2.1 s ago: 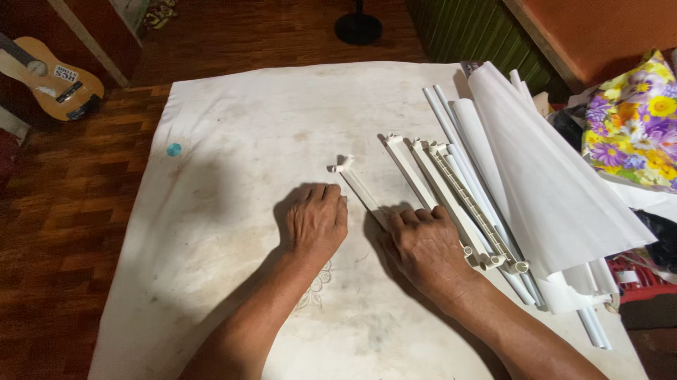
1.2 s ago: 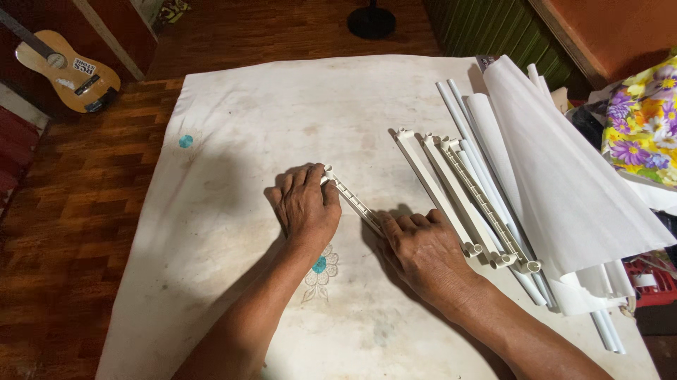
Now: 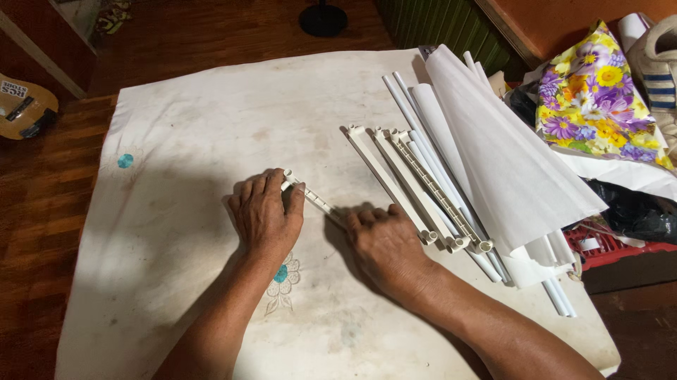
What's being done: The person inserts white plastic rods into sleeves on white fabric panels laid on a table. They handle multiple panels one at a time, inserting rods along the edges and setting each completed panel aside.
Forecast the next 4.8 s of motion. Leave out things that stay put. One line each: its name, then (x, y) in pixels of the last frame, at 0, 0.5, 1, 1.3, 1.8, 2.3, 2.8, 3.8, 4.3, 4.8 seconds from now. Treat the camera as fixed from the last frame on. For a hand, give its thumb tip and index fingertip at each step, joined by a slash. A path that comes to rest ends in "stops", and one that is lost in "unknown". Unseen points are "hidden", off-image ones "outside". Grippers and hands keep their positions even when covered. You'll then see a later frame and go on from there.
cream plastic connector bar: (330, 213) (385, 182) (393, 192) stops
white fabric panel: (505, 160) (505, 160) (505, 160) (504, 156) (491, 139) (373, 155) (349, 182) (349, 195) (270, 175) (270, 177)
left hand: (302, 191)/(281, 175) (304, 198)/(290, 182) (301, 198)/(292, 183) (301, 197)/(292, 183) (302, 198)/(293, 182) (299, 184)/(294, 176) (261, 178)/(250, 164) (256, 181)/(242, 166) (200, 190)/(165, 182) (216, 194)/(165, 180)
right hand: (351, 234)/(344, 204) (405, 204)/(399, 187) (481, 141)/(516, 126) (495, 146)/(539, 125) (519, 129)/(528, 131) (365, 226)/(364, 204) (344, 267)/(347, 254) (336, 281)/(325, 254) (327, 279)/(327, 263) (309, 274)/(334, 261)

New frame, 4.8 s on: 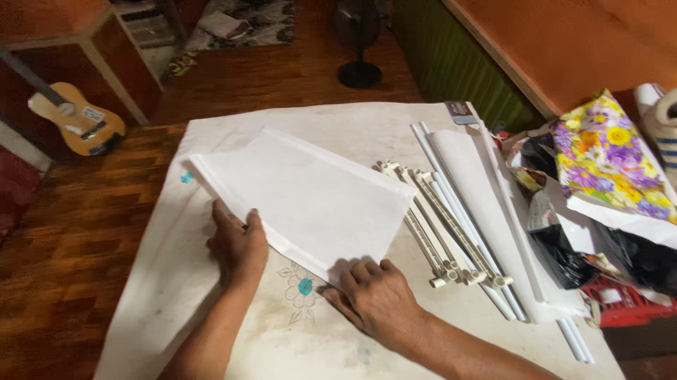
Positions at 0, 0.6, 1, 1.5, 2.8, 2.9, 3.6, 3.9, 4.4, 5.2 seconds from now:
white fabric panel: (307, 201) (300, 204) (298, 201) (300, 203) (288, 185) stops
white plastic rod: (470, 214) (470, 214) (479, 205) (476, 204) (459, 193) (447, 193) (364, 261) (372, 266) (377, 274) (396, 290)
left hand: (257, 214)/(217, 199) (255, 215)/(216, 202) (253, 217)/(222, 202) (253, 218)/(214, 200) (321, 244)/(321, 234) (316, 236)/(309, 229) (275, 226)/(263, 214) (273, 222)/(262, 214) (269, 220)/(262, 209) (291, 228)/(288, 211)
right hand: (330, 292)/(353, 282) (474, 193)/(492, 195) (473, 210)/(478, 210) (465, 212)/(476, 212) (459, 191)/(474, 196) (450, 192)/(462, 194) (356, 260)/(368, 246) (373, 264)/(375, 247) (359, 264)/(370, 247) (367, 275)/(370, 262)

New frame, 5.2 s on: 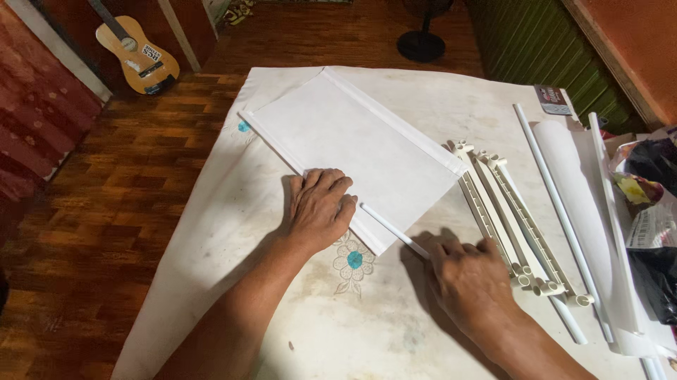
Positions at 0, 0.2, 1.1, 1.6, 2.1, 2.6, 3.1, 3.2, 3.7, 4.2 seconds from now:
white plastic rod: (471, 287) (478, 293) (498, 325) (497, 326) (494, 321) (472, 309) (465, 283) (457, 275) (453, 272) (440, 261)
left hand: (350, 200)/(348, 182) (349, 200)/(349, 182) (349, 201)/(346, 183) (349, 201)/(347, 182) (349, 200)/(346, 182) (352, 196)/(345, 183) (366, 216)/(368, 200) (363, 223)/(371, 208) (372, 222)/(372, 210) (371, 222)/(372, 211)
right hand: (427, 264)/(430, 251) (411, 258)/(418, 235) (429, 306)/(446, 304) (426, 305)/(441, 296) (426, 305)/(448, 300) (418, 287)/(420, 262) (411, 260)/(426, 258) (414, 255)/(431, 255) (418, 256)/(428, 238) (424, 258)/(432, 246)

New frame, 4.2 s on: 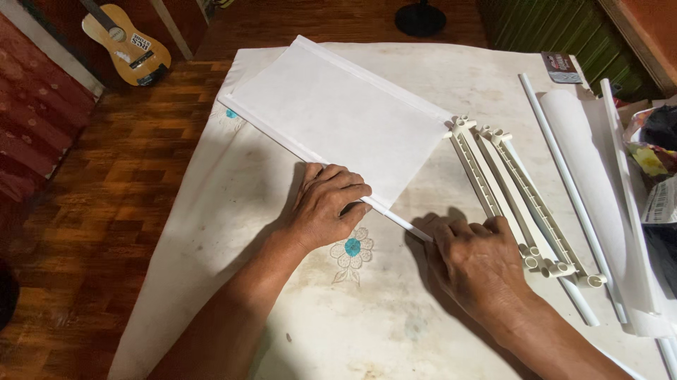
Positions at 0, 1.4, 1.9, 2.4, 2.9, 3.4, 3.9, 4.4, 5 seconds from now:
white plastic rod: (439, 246) (412, 230) (395, 218) (382, 210) (370, 204) (359, 196) (341, 186) (337, 185) (330, 180)
right hand: (422, 244)/(431, 231) (413, 236)/(423, 221) (415, 239)/(421, 222) (420, 246)/(430, 230) (417, 246)/(423, 227) (413, 241)/(424, 225) (409, 238)/(421, 222) (412, 239)/(422, 220) (417, 244)/(433, 237)

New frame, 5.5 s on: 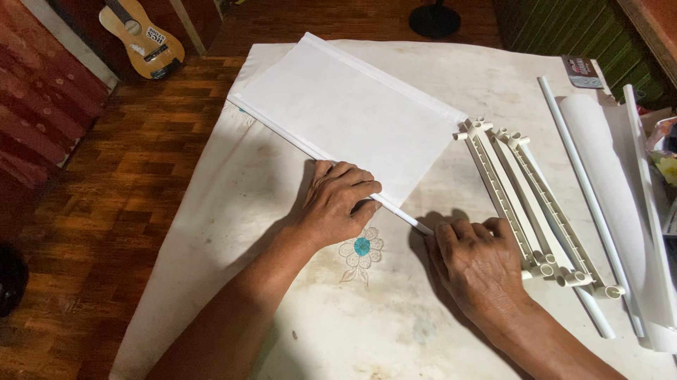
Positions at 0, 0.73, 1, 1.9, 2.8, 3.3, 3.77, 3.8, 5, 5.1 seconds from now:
white fabric panel: (348, 118) (345, 119) (345, 119) (346, 119) (349, 121) (347, 122) (346, 123) (346, 123) (352, 140) (361, 148)
white plastic rod: (334, 170) (327, 166) (320, 161) (316, 156) (312, 159) (307, 157) (306, 157) (306, 157) (310, 178) (314, 184)
left hand: (374, 206)/(375, 194) (373, 207)/(374, 194) (374, 207)/(375, 192) (372, 206)/(375, 192) (370, 193)/(365, 181) (370, 193)/(365, 183) (370, 192)/(365, 183) (370, 192)/(365, 183) (356, 215)/(380, 210) (362, 223)/(384, 223)
right hand: (427, 243)/(444, 239) (426, 239)/(443, 234) (418, 240)/(436, 229) (413, 233)/(422, 213) (397, 249)/(405, 230) (397, 240)/(407, 232) (395, 241)/(406, 232) (394, 241)/(406, 231) (464, 197)/(491, 176) (468, 194)/(495, 171)

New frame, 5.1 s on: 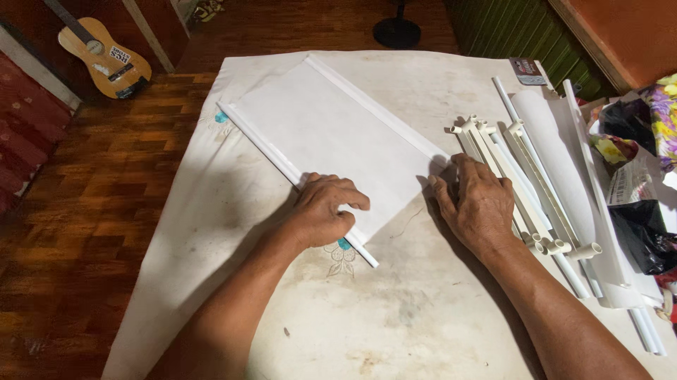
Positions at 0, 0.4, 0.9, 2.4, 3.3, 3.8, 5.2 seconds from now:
white fabric panel: (336, 146) (340, 151) (337, 161) (341, 156) stops
white plastic rod: (294, 182) (299, 188) (293, 197) (285, 194) stops
white plastic rod: (546, 182) (546, 182) (546, 182) (539, 175) (538, 176) (539, 174) (467, 190)
left hand: (341, 217)/(362, 215) (353, 219)/(366, 224) (369, 212)/(362, 214) (356, 198)/(363, 186) stops
right hand: (436, 184)/(458, 162) (438, 186)/(458, 159) (438, 185)/(450, 170) (547, 174)/(554, 174) (542, 178)/(555, 175) (536, 181)/(551, 177) (462, 195)/(476, 191)

